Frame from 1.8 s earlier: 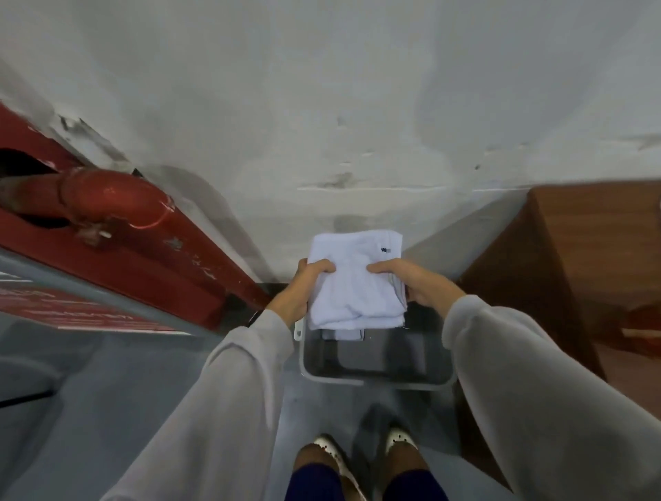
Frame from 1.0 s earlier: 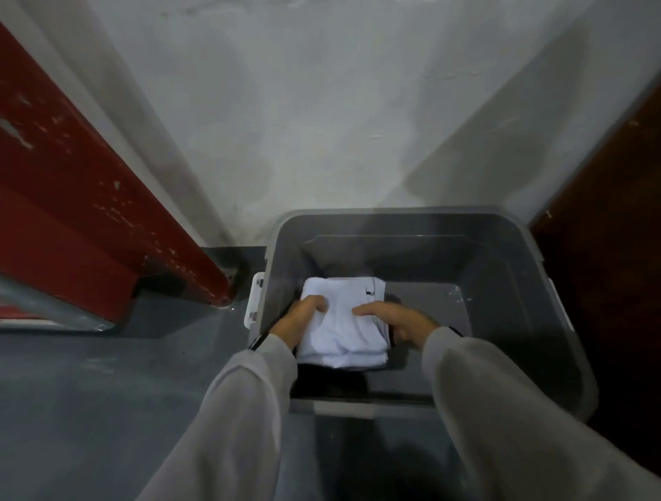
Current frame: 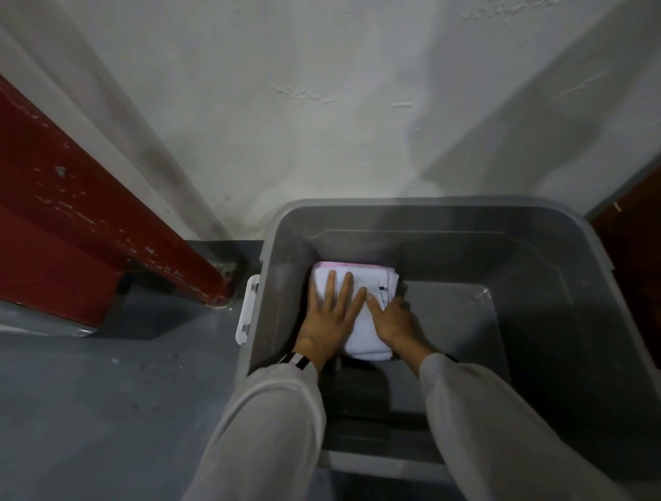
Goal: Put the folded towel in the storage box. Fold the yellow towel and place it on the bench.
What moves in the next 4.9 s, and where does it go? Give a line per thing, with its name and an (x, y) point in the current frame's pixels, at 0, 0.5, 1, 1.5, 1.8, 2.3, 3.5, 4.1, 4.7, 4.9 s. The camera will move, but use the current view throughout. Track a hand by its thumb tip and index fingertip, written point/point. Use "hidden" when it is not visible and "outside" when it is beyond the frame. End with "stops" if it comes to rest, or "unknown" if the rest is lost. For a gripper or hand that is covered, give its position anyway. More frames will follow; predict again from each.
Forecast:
left hand: (354, 341)/(358, 285) (356, 348)/(360, 280) (346, 329)/(341, 268) (351, 327)/(346, 275) (350, 298)/(339, 267) (354, 299)/(339, 268) unknown
right hand: (370, 293)/(391, 300) (371, 289)/(399, 283) (356, 299)/(369, 268) (352, 317)/(364, 287) (353, 300)/(364, 273) (353, 303)/(365, 275) unknown

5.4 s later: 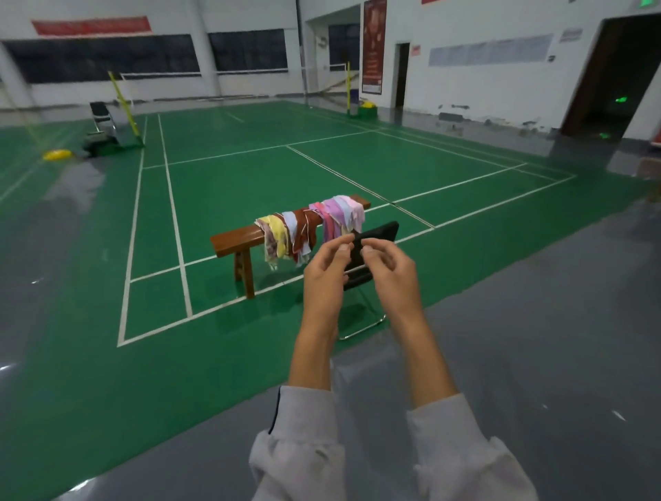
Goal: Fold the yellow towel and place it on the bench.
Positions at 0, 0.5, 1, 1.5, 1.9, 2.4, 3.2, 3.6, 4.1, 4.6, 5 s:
left hand: (347, 249)/(358, 239) (275, 179)/(280, 174) (243, 156)/(247, 153) (256, 139)/(260, 138) (265, 136)/(268, 136) (255, 132)/(258, 131) (263, 147)/(265, 149) (273, 178)/(274, 177) (280, 196)/(280, 196) (273, 217)/(270, 218) (270, 221)/(270, 222)
right hand: (365, 249)/(359, 243) (282, 182)/(279, 179) (248, 155)/(246, 154) (260, 138)/(260, 137) (268, 135)/(268, 134) (259, 130)/(258, 131) (265, 146)/(263, 148) (274, 175)/(273, 178) (278, 195)/(277, 197) (278, 213)/(274, 212) (275, 217)/(273, 216)

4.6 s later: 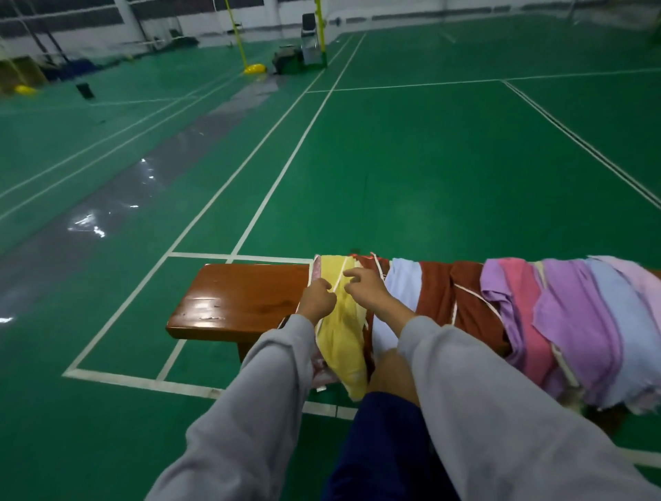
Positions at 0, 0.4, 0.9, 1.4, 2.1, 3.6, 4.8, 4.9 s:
yellow towel: (343, 320) (341, 313) (329, 251) (328, 247) (336, 215) (364, 225) (378, 189) (378, 187)
left hand: (332, 296)/(329, 288) (329, 293)/(327, 296) (313, 184)/(332, 186) (268, 190)/(271, 204) (295, 166)/(297, 166) (280, 167)/(288, 162) (277, 136)/(286, 134) (276, 134)/(286, 130)
right hand: (350, 290)/(343, 276) (347, 288)/(346, 277) (349, 226)/(327, 253) (355, 188)/(347, 198) (394, 157)/(382, 166) (442, 183)/(428, 164) (495, 116)/(484, 121) (498, 113)/(487, 116)

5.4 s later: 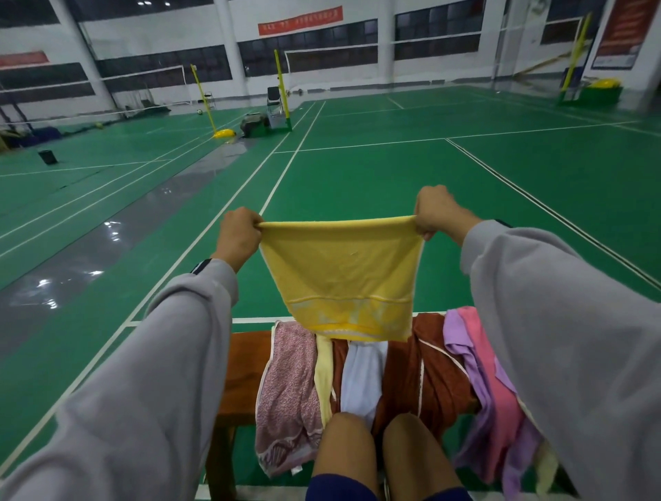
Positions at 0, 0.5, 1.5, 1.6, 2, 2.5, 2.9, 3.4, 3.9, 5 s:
yellow towel: (344, 277) (348, 277) (341, 281) (340, 271) (335, 268) (350, 360) (351, 340) (348, 334) (351, 343) (386, 330)
left hand: (243, 237)/(259, 233) (248, 236)/(264, 232) (245, 243)/(258, 242) (247, 236)/(258, 228) (251, 265)/(254, 258) (265, 355)/(268, 357) (269, 316)/(268, 322) (281, 302)/(278, 311) (304, 335)/(283, 336) (413, 335)/(415, 342)
right hand: (427, 234)/(423, 229) (445, 230)/(439, 230) (418, 234)/(417, 245) (413, 228)/(408, 232) (417, 244)/(411, 245) (435, 360)/(432, 356) (431, 319)/(434, 321) (414, 308)/(420, 313) (411, 324)/(413, 319) (408, 319)/(410, 317)

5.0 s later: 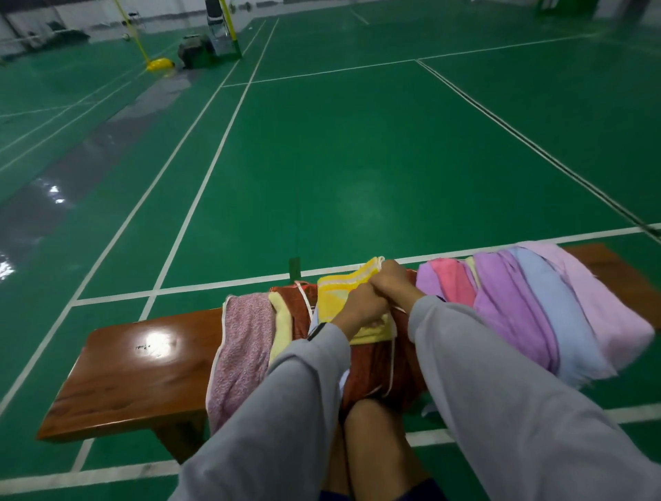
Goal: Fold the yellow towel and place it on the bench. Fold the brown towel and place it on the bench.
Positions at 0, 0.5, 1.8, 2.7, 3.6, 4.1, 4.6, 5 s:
yellow towel: (351, 300) (371, 290) (313, 321) outside outside (56, 431) stops
pinkish-brown towel with leaf border: (243, 351) (243, 351) (243, 351) (243, 351) (243, 351) (250, 360) (234, 355) (224, 282)
left hand: (381, 305)/(384, 312) (322, 284)/(318, 297) (322, 284)/(330, 282) (90, 349)/(68, 344) (140, 347)/(142, 335) (242, 343)/(235, 355) (184, 263)/(196, 277) (144, 190)/(168, 198)
right hand: (376, 283)/(379, 281) (346, 268)/(340, 267) (354, 270)/(344, 289) (139, 348)/(161, 345) (142, 361)/(145, 330) (247, 350)/(250, 331) (248, 305)/(256, 320) (246, 273)/(228, 304)

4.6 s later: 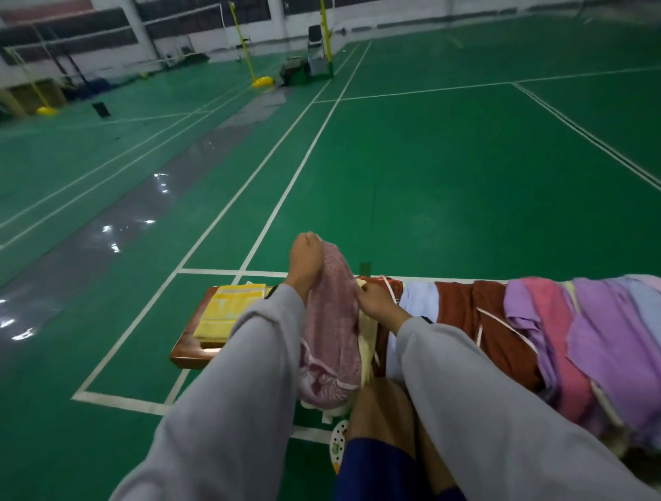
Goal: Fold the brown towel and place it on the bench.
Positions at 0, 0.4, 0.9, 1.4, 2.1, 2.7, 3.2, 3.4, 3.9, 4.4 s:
pinkish-brown towel with leaf border: (333, 322) (341, 255) (350, 249) (360, 236) (368, 219) (365, 237) (362, 240) (355, 233) (363, 232) (356, 234)
left hand: (309, 235)/(318, 248) (302, 171)/(317, 179) (290, 186)/(285, 195) (309, 170)/(310, 183) (294, 169)/(291, 166) (277, 179)/(281, 169) (265, 176)/(277, 170) (275, 155)/(277, 154) (275, 186)/(281, 171) (276, 171)/(269, 177)
right hand: (350, 282)/(352, 298) (360, 251)/(338, 276) (393, 192)/(398, 193) (410, 166)/(416, 168) (446, 157)/(458, 150) (451, 156)/(448, 136) (421, 148)/(404, 174) (426, 167)/(441, 141) (450, 161)/(452, 149) (440, 195)/(437, 189)

